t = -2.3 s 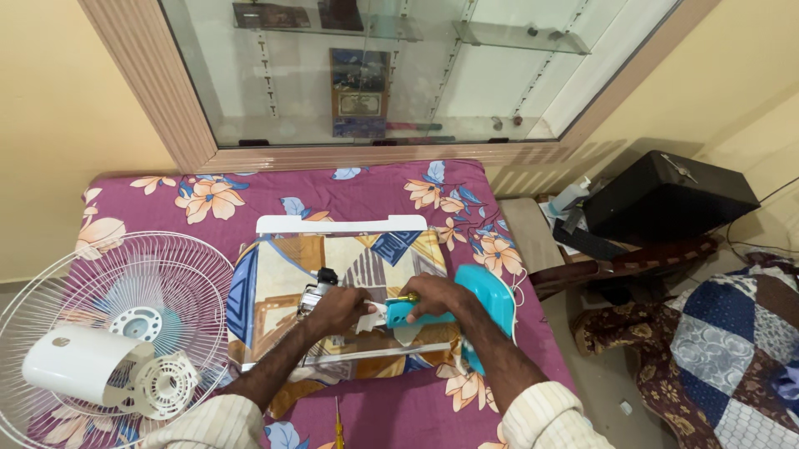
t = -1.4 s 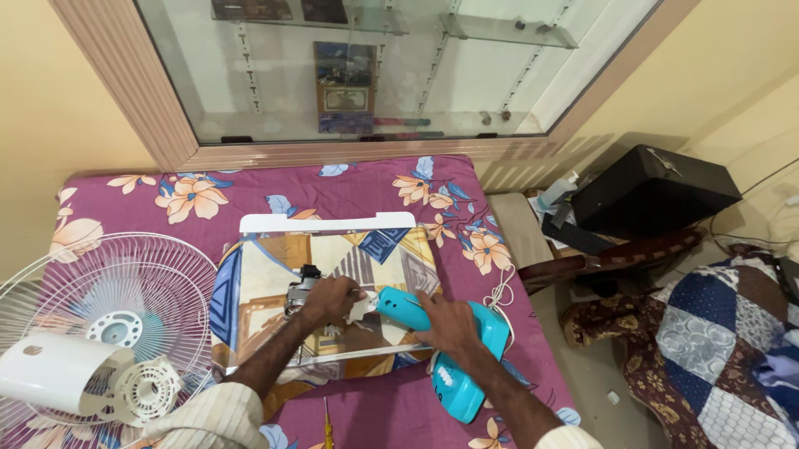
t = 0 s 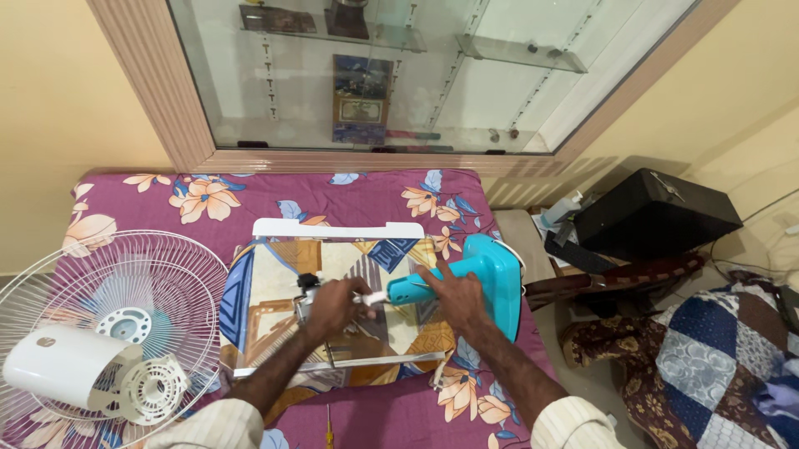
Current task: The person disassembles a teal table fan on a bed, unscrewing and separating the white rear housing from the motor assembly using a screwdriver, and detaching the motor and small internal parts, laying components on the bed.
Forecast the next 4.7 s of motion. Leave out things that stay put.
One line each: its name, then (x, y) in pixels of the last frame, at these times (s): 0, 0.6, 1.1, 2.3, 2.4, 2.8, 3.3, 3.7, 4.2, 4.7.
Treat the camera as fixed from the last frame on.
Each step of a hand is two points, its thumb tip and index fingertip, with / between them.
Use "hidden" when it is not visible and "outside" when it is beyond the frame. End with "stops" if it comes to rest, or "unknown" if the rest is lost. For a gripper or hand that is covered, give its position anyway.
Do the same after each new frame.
teal fan base: (481, 277) (476, 305) (470, 294) (477, 292) stops
fan motor with white neck bracket: (320, 302) (329, 303) (325, 302) (340, 316) (339, 316) (348, 307) (364, 332) (354, 329) (348, 327) (345, 325)
yellow-handled screwdriver: hidden hidden hidden hidden hidden hidden (407, 326) (400, 334) (389, 335) (378, 336)
left hand: (373, 307)/(369, 297) (368, 331)/(378, 323) (367, 336)/(370, 299) (347, 343)/(315, 307) (346, 344)/(314, 305) (344, 337)/(330, 291) (340, 328)/(358, 313) (331, 331)/(351, 315) (315, 328)/(334, 307) (319, 300)/(316, 319)
right hand: (444, 295)/(419, 268) (437, 328)/(417, 288) (441, 312)/(421, 278) (362, 359)/(377, 309) (361, 354)/(385, 312) (374, 344)/(385, 323) (387, 331)/(390, 315) (382, 323)/(387, 325) (358, 329)/(348, 336) (354, 335)/(351, 339)

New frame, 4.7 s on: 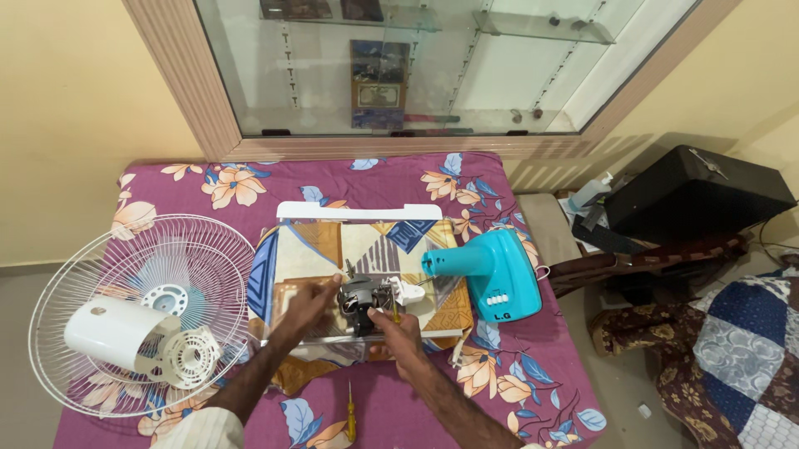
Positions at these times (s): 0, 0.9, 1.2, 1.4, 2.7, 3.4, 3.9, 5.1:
fan motor with white neck bracket: (363, 303) (369, 300) (372, 301) (372, 301) (380, 300) stops
yellow-handled screwdriver: (396, 313) (411, 307) (415, 305) (418, 304) hidden (431, 303) hidden hidden
left hand: (339, 279)/(337, 298) (359, 278)/(365, 304) (363, 280)/(370, 304) (362, 283)/(368, 305) (377, 302)/(357, 293) (376, 302)/(357, 294) (381, 304)/(371, 300) (382, 304)/(360, 289)
right hand: (372, 312)/(370, 317) (418, 285)/(409, 286) (413, 286)/(400, 297) (413, 289)/(406, 292) (409, 301)/(412, 299) (414, 305)/(418, 299) (435, 292)/(428, 299) (421, 293)/(412, 300)

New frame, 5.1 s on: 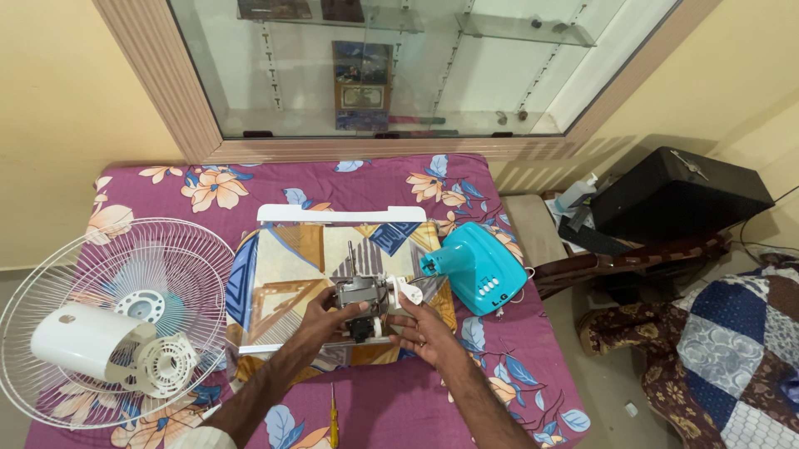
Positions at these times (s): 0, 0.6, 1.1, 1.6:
right hand: (403, 296)/(396, 304) (398, 297)/(391, 308) (393, 307)/(385, 318) (389, 316)/(393, 308)

